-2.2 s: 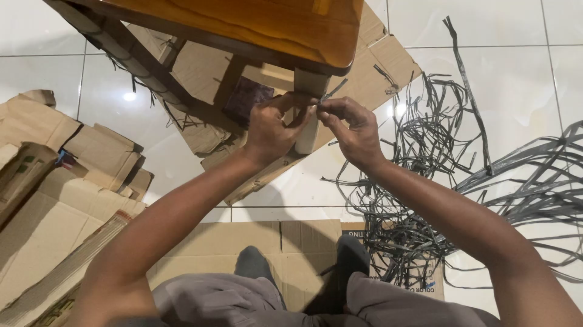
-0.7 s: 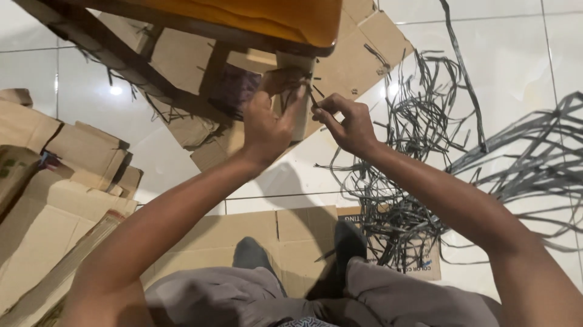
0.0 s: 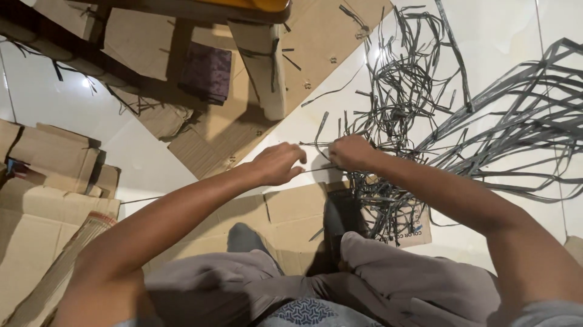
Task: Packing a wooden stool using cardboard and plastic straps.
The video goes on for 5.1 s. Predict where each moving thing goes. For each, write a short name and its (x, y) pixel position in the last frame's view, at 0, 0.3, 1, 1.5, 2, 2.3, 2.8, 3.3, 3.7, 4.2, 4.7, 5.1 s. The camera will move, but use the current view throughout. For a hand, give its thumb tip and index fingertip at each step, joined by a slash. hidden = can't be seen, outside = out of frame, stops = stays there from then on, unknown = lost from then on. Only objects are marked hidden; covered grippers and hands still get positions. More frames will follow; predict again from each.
short black plastic strap: (322, 145) (323, 149) (308, 143) (303, 128) (298, 117) (297, 127) (294, 122) (347, 49) (291, 39) (291, 48) (288, 81) (293, 87)
left hand: (299, 169)/(300, 163) (297, 178)/(298, 173) (301, 150)/(307, 138) (285, 130)/(282, 135) (262, 121)/(260, 122) (278, 132)/(279, 135) (276, 122)/(274, 124) (249, 69)/(246, 57) (239, 60)/(247, 50) (230, 78)/(236, 67) (259, 89)/(256, 99) (273, 99)/(270, 100)
right hand: (333, 159)/(336, 159) (328, 160)/(327, 155) (314, 147)/(315, 149) (318, 126)/(325, 132) (331, 114)/(335, 123) (316, 124)/(311, 102) (309, 123)/(311, 123) (341, 44)/(340, 49) (289, 42)/(277, 40) (301, 53)/(304, 60) (292, 86)/(290, 90) (304, 89)/(297, 95)

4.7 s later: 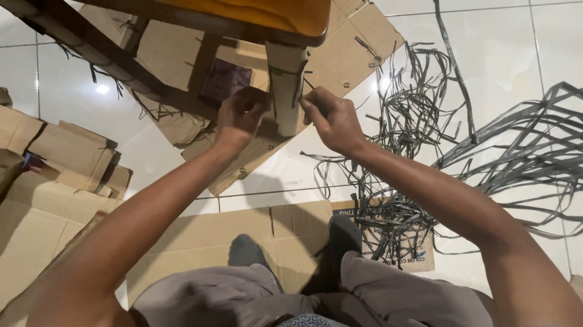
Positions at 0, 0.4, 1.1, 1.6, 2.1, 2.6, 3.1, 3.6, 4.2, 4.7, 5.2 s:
short black plastic strap: (300, 98) (305, 104) (297, 121) (301, 119) (298, 117) (299, 114) (293, 109) (296, 105) (292, 106) (294, 108) (297, 112)
left hand: (272, 104)/(268, 113) (285, 114)/(281, 115) (301, 118)/(300, 119) (304, 123)/(304, 120) (306, 130)/(304, 125) (298, 127)/(299, 124) (287, 111)/(291, 103) (290, 119)/(291, 112) (290, 115)/(289, 109) (291, 121)/(295, 97) (295, 119)/(294, 117)
right hand: (304, 103)/(302, 106) (315, 107)/(308, 111) (302, 135)/(306, 140) (310, 113)/(313, 114) (297, 109)/(302, 112) (305, 111)/(302, 111) (303, 109)/(303, 109) (303, 106)/(307, 97) (304, 112)/(305, 112) (302, 111)/(305, 113) (308, 113)/(310, 116)

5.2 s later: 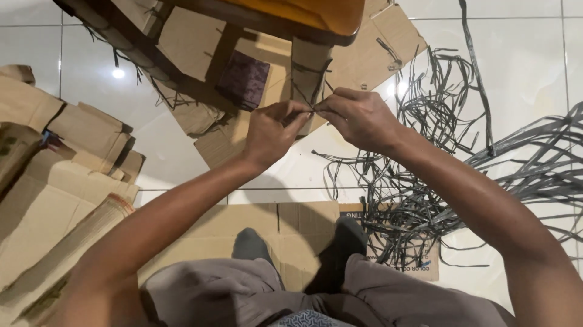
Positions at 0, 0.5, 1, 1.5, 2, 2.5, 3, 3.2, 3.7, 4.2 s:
left hand: (310, 116)/(308, 113) (292, 112)/(294, 114) (293, 116)/(295, 121) (290, 120)/(300, 116) (298, 128)/(303, 127) (311, 124)/(313, 125) (305, 105)/(318, 99) (306, 100)/(319, 99) (313, 104)/(319, 100) (313, 101)/(316, 95)
right hand: (323, 111)/(324, 114) (339, 95)/(341, 97) (337, 88)/(337, 88) (335, 88)/(335, 87) (333, 106)/(329, 106) (319, 112)/(314, 108) (319, 112)/(316, 108) (322, 111)/(319, 108) (323, 101)/(326, 97) (313, 110)/(312, 100)

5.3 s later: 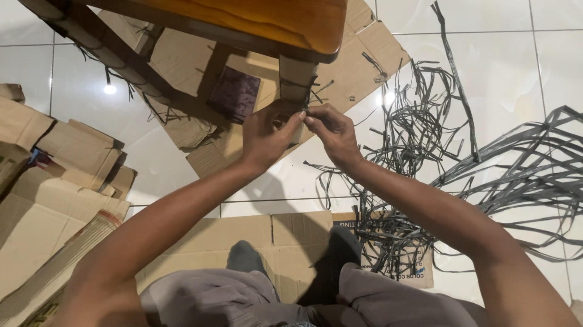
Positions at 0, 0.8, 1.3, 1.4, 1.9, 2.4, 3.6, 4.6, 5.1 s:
short black plastic strap: (304, 110) (301, 111) (304, 114) (304, 114) (307, 119) (312, 120) (307, 106) stops
thin black plastic strap: (327, 168) (327, 168) (327, 168) (327, 168) (327, 168) (327, 168) (327, 159) (313, 150) (312, 149)
left hand: (307, 112)/(300, 110) (297, 109)/(292, 112) (299, 107)/(295, 103) (299, 106)/(295, 103) (295, 108)/(296, 107) (313, 117)/(292, 121) (301, 167)/(308, 151) (300, 149)/(302, 150) (301, 149)/(304, 147)
right hand: (304, 119)/(300, 112) (301, 120)/(298, 111) (302, 122)/(303, 119) (301, 123)/(302, 121) (298, 131)/(299, 132) (300, 132)/(299, 130) (335, 165)/(336, 162) (317, 152)/(316, 154) (314, 144)/(315, 155)

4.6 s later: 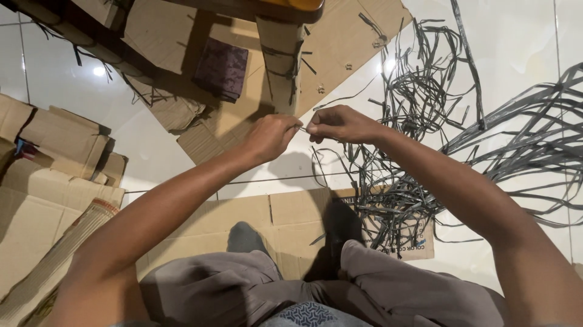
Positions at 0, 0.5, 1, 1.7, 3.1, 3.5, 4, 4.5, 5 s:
thin black plastic strap: (305, 130) (303, 128) (305, 119) (305, 127) (308, 81) (310, 94) (304, 121) (305, 124) (298, 123)
left hand: (294, 129)/(296, 130) (296, 129)/(298, 127) (288, 128)/(286, 126) (299, 132)/(296, 132) (276, 111)/(277, 109) (292, 116)/(290, 113) (301, 119)/(296, 121) (306, 124)/(305, 123) (304, 130)/(303, 125)
right hand: (311, 131)/(311, 134) (308, 123)/(310, 135) (322, 124)/(321, 128) (313, 126)/(312, 128) (312, 83)/(313, 90) (315, 107)/(314, 113) (308, 135)/(308, 137) (319, 119)/(318, 122) (295, 115)/(301, 115)

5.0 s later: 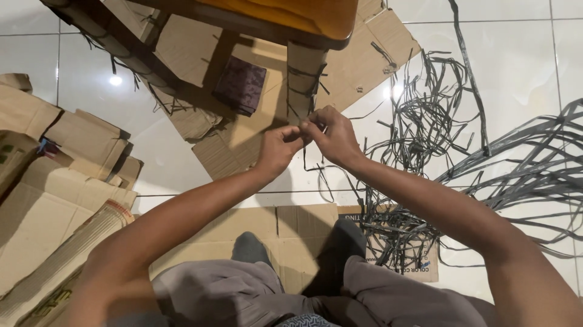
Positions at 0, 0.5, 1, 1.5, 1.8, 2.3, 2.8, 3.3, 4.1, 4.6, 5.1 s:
thin black plastic strap: (305, 134) (303, 127) (304, 124) (307, 122) (305, 126) (308, 123) (308, 113) (308, 112) (304, 109) (308, 111) (308, 119)
left hand: (310, 140)/(310, 136) (302, 135)/(303, 136) (290, 120)/(300, 126) (300, 125)/(303, 125) (303, 136)/(303, 123) (295, 130)/(294, 132) (288, 130)/(286, 128) (280, 130)/(284, 126) (270, 119)/(277, 119) (280, 130)/(293, 127) (298, 130)/(307, 127)
right hand: (303, 126)/(308, 126) (311, 128)/(308, 128) (310, 127)/(313, 127) (311, 125)/(313, 127) (310, 127)/(313, 129) (321, 120)/(321, 120) (331, 106)/(335, 108) (328, 101)/(332, 103) (324, 98)/(328, 99) (326, 118)/(322, 118) (312, 124)/(307, 121)

